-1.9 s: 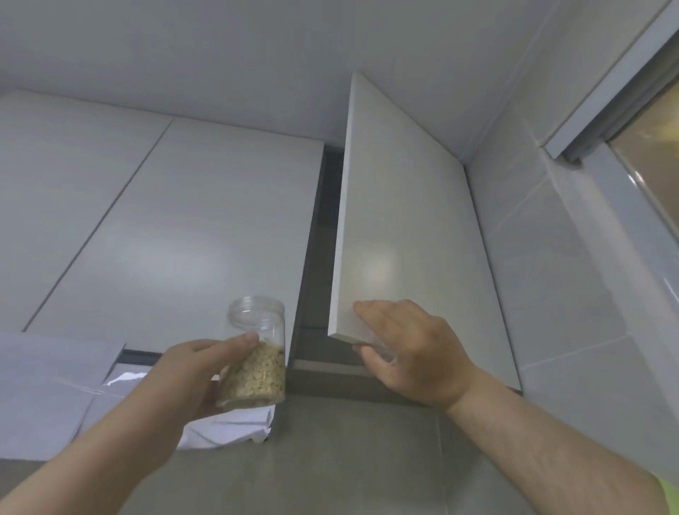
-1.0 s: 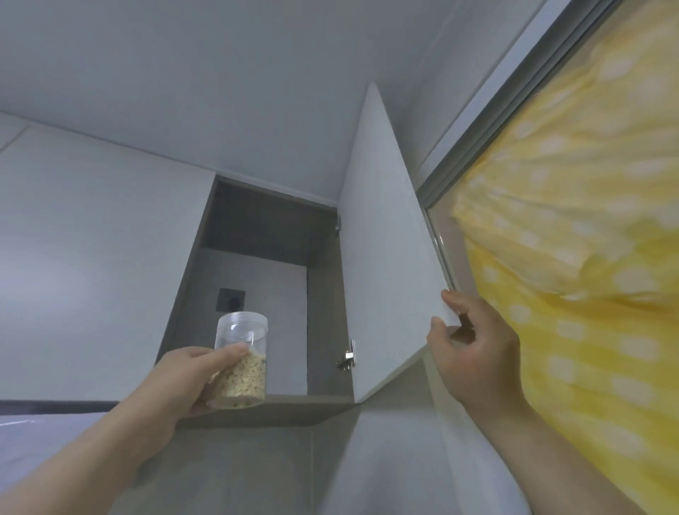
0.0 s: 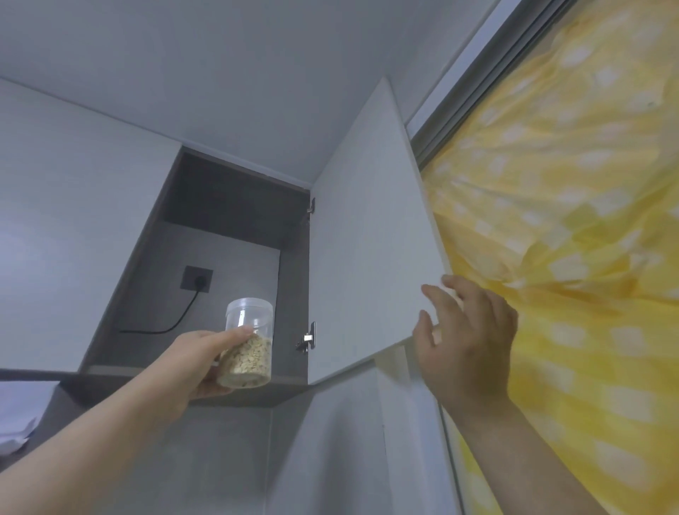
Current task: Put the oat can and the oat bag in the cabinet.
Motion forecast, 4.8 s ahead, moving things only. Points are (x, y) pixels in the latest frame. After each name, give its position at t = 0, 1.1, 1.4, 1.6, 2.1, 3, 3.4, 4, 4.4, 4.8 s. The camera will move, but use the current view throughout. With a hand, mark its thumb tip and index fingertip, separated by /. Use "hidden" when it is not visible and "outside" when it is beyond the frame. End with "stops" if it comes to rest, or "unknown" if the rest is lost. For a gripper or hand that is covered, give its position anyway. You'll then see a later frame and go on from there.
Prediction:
clear jar of oats: (247, 344) (190, 341) (197, 335) (203, 341) (210, 349) (205, 351) (205, 353) hidden hidden hidden
left hand: (255, 331)/(255, 345) (200, 335)/(192, 341) (206, 332)/(198, 335) (214, 336)/(202, 340) (216, 353)/(208, 356) (200, 361)/(193, 357) (211, 352)/(198, 328) outside outside outside
right hand: (434, 310)/(431, 289) (239, 382)/(243, 361) (244, 378)/(243, 370) (243, 376)/(242, 371) (244, 374)/(239, 377) (243, 378)/(238, 375) (244, 383)/(241, 374) outside outside outside

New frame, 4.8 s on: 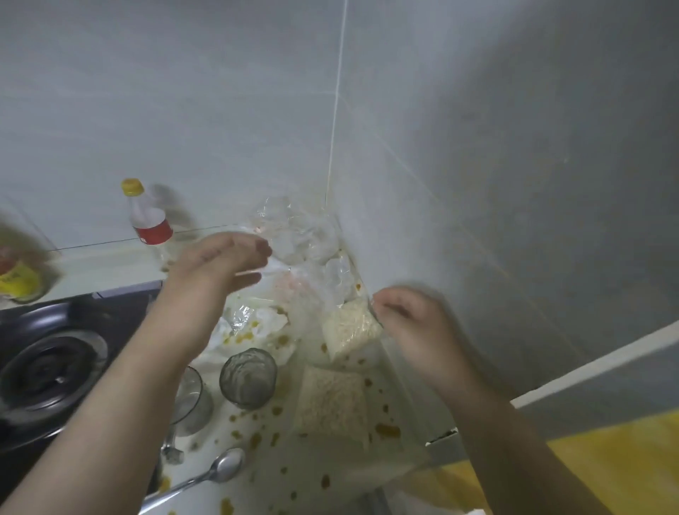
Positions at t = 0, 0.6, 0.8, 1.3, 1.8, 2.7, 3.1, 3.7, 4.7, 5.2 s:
clear bag of oats: (333, 404) (333, 404) (343, 391) (338, 393) (327, 392) (327, 392) (338, 377) (380, 372) (381, 365) (379, 351)
clear bag of oats: (350, 328) (350, 328) (350, 328) (350, 328) (350, 328) (350, 328) (350, 328) (354, 333) (342, 330) (331, 307)
left hand: (255, 247)/(273, 248) (349, 403)/(355, 406) (365, 430)/(350, 403) (343, 417)/(338, 426) (328, 411)/(333, 405) (319, 403)/(332, 409) (342, 390)/(341, 388) (348, 314)/(369, 306) (343, 326)/(360, 306) (333, 301)/(327, 280)
right hand: (376, 306)/(367, 302) (383, 371)/(373, 365) (376, 369)/(368, 356) (379, 363)/(370, 357) (338, 407)/(332, 411) (346, 383)/(341, 382) (339, 388)/(350, 372) (384, 383)/(392, 351) (377, 380)/(394, 349) (384, 366)/(397, 339)

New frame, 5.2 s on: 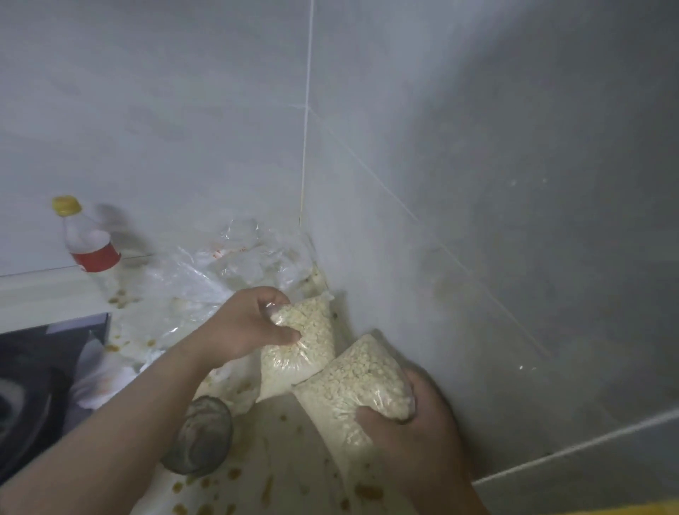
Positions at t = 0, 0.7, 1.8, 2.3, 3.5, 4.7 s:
clear bag of oats: (353, 399) (308, 328) hidden hidden hidden hidden
clear bag of oats: (297, 345) outside hidden hidden hidden hidden
left hand: (300, 338)/(294, 312) outside unknown
right hand: (359, 420)/(375, 385) (340, 339)/(363, 255) unknown

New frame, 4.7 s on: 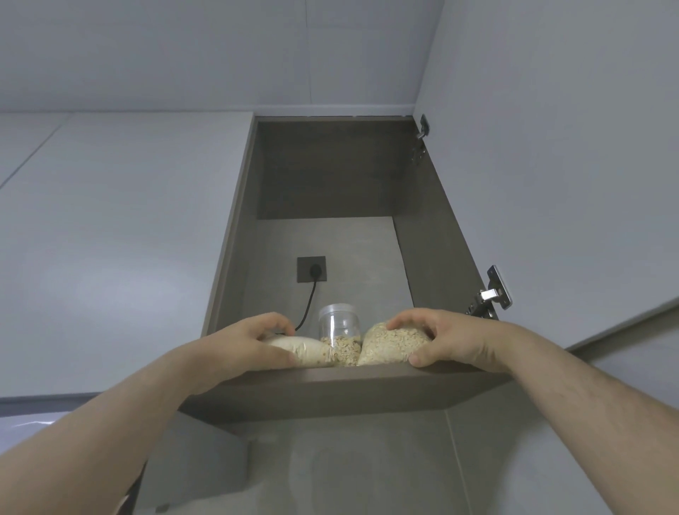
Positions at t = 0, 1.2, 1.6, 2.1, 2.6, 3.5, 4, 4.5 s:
clear bag of oats: (298, 351) (294, 354) (292, 354) (295, 355) (298, 355) (297, 357) (282, 359) (282, 359)
left hand: (297, 358)/(299, 341) (290, 342)/(296, 345) (278, 343)/(296, 342) (292, 356)/(301, 347) (292, 360)/(300, 349) (294, 359)/(299, 335) (228, 339)/(257, 321) (177, 440)/(229, 388)
right hand: (406, 364)/(382, 330) (393, 345)/(386, 337) (397, 347)/(383, 338) (395, 357)/(379, 339) (395, 355)/(379, 340) (393, 358)/(381, 338) (400, 345)/(387, 326) (427, 382)/(397, 355)

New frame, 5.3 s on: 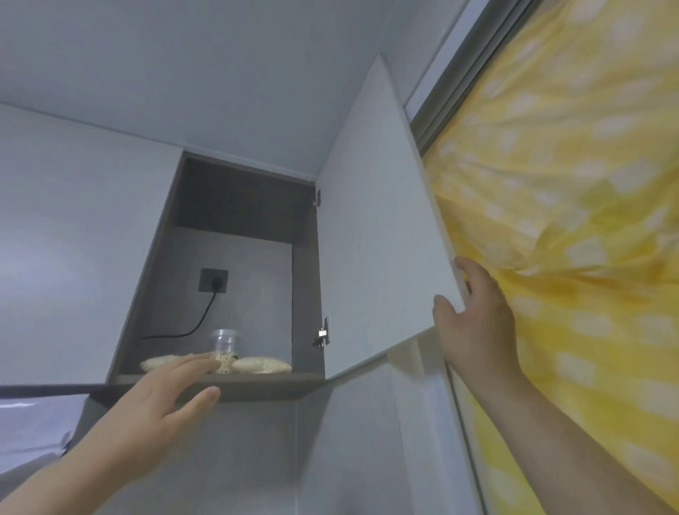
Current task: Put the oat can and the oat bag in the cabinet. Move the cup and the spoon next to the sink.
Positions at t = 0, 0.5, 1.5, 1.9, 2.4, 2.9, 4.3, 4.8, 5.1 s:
white cabinet door: (380, 234) (345, 231) (254, 250) (254, 261) (264, 266) (267, 270) hidden hidden hidden
left hand: (215, 393)/(229, 369) (137, 380)/(154, 348) (63, 359)/(73, 319) (69, 376)/(79, 352) (69, 378)/(80, 340) (66, 378)/(80, 339) outside outside unknown
right hand: (440, 295)/(458, 255) (355, 296)/(362, 262) (96, 346)/(132, 300) (98, 355)/(125, 318) (124, 362)/(142, 333) (130, 367)/(144, 344) outside outside outside

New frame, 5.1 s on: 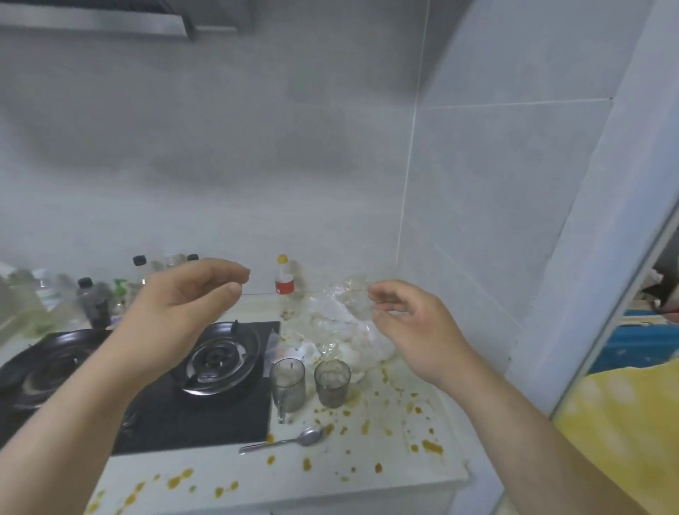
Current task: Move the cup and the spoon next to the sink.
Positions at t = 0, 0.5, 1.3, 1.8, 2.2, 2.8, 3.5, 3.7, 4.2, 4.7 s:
metal spoon: (286, 441) (286, 441) (286, 441) (286, 441) (286, 441) (289, 440) (288, 442) (287, 439) (267, 379) (265, 368)
left hand: (236, 287)/(253, 272) (209, 365)/(222, 354) (226, 440)/(232, 433) (249, 439)/(254, 431) (257, 440)/(264, 430) (251, 447)/(261, 444) (246, 449)/(251, 445) (251, 445)/(256, 451) (231, 398)/(237, 404) (245, 363)/(249, 370)
right hand: (373, 311)/(365, 289) (354, 375)/(345, 356) (330, 428)/(319, 404) (340, 401)/(330, 386) (339, 403)/(327, 386) (339, 399)/(328, 386) (343, 401)/(333, 391) (344, 401)/(333, 391) (339, 381)/(334, 367) (338, 373)/(334, 362)

